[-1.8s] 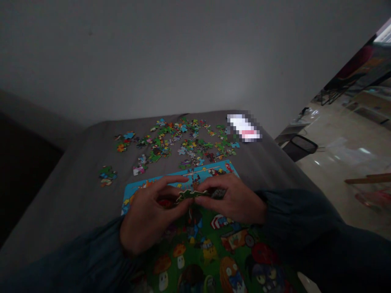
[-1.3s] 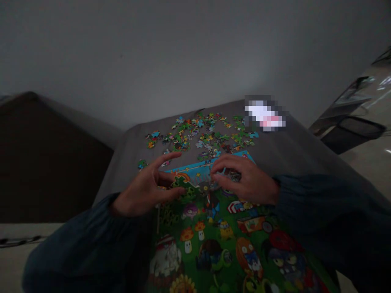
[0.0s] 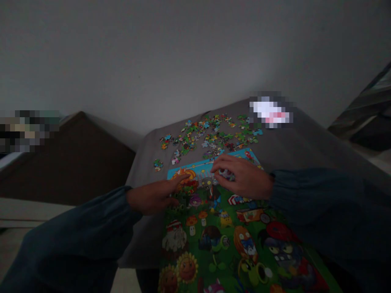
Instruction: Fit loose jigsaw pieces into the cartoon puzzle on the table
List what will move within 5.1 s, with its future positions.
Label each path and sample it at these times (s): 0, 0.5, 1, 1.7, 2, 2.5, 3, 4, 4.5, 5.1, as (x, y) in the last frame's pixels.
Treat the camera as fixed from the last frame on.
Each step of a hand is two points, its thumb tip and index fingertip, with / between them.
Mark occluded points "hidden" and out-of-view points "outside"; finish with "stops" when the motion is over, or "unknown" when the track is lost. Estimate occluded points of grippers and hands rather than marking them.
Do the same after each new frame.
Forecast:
left hand: (177, 201)/(190, 176) (178, 202)/(192, 176) (178, 203)/(188, 176) (175, 203)/(189, 188) (179, 205)/(190, 184) (178, 203)/(192, 184) (179, 206)/(193, 183) (179, 197)/(191, 187) (181, 200)/(191, 188) (178, 200)/(190, 192)

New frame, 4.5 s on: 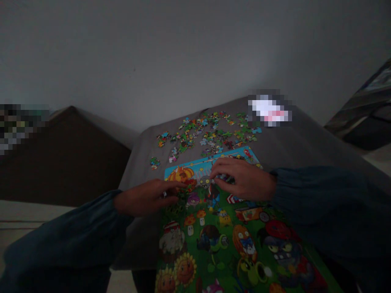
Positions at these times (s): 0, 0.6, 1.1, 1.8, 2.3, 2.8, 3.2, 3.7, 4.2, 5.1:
left hand: (178, 199)/(189, 187) (176, 200)/(188, 191) (171, 215)/(180, 192) (171, 220)/(180, 198) (174, 220)/(174, 194) (175, 215)/(179, 190) (172, 212)/(178, 185) (170, 217)/(175, 193) (170, 229)/(176, 202) (178, 247)/(183, 214)

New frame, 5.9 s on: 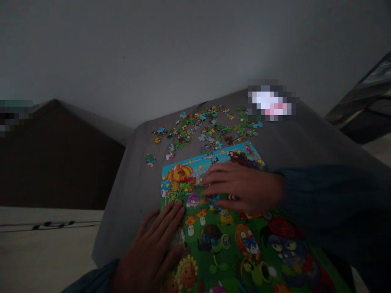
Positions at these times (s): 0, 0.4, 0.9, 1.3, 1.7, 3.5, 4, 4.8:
left hand: (181, 247)/(185, 213) (179, 231)/(185, 210) (182, 231)/(185, 201) (179, 231)/(184, 202) (177, 226)/(178, 196) (151, 142)/(151, 135) (156, 144)/(152, 136) (156, 142)/(157, 140)
right hand: (216, 206)/(203, 198) (216, 224)/(200, 205) (217, 224)/(200, 205) (217, 226)/(200, 206) (218, 226)/(200, 207) (210, 237)/(190, 216) (205, 215)/(192, 200) (208, 203)/(201, 194)

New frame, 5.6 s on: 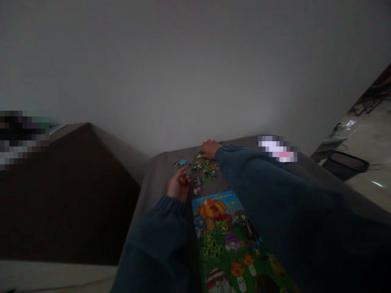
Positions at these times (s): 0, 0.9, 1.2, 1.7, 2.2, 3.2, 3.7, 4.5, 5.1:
single green jigsaw piece: (201, 152) (230, 274) outside outside hidden hidden hidden hidden hidden
right hand: (200, 156)/(201, 152) (231, 266)/(227, 266) outside outside (213, 202)/(213, 201) (190, 180)/(188, 179) (242, 137)/(238, 137) (241, 143)/(240, 139) (225, 152)/(219, 146)

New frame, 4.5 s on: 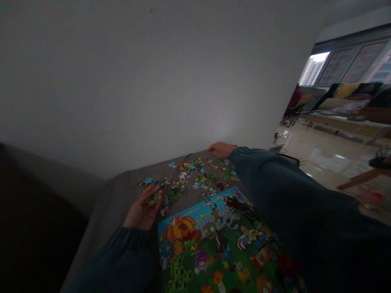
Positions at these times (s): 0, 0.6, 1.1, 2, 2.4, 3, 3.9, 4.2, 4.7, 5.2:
bunch of colorful jigsaw pieces: (153, 199) (150, 201) (139, 201) (158, 206) (151, 209) (152, 205) stops
left hand: (151, 194)/(152, 186) (150, 193)/(152, 187) (141, 193)/(142, 187) (157, 198)/(155, 189) (154, 202)/(147, 191) (151, 195)/(147, 187) (150, 194)/(151, 187) stops
right hand: (208, 156)/(207, 152) (194, 166)/(189, 161) (188, 168)/(187, 163) (172, 185)/(167, 182) unknown

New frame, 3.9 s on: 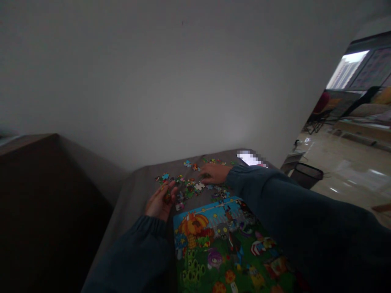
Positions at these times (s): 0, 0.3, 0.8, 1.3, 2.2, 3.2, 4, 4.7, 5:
bunch of colorful jigsaw pieces: (169, 197) (168, 197) (167, 196) (168, 196) (168, 196) (170, 192) (179, 197) (179, 199) (191, 204)
left hand: (168, 187)/(168, 181) (168, 187)/(168, 181) (168, 187)/(169, 181) (169, 187)/(169, 182) (169, 187)/(170, 182) (170, 188)/(173, 178) (179, 194)/(181, 189) (178, 194)/(183, 185) (190, 197)/(195, 191)
right hand: (202, 182)/(198, 177) (202, 182)/(200, 181) (201, 174)/(196, 171) (210, 179)/(207, 175) (211, 170)/(210, 172) (247, 172)/(241, 168) (248, 185)/(243, 181) (226, 170)/(226, 167) (220, 185)/(219, 178)

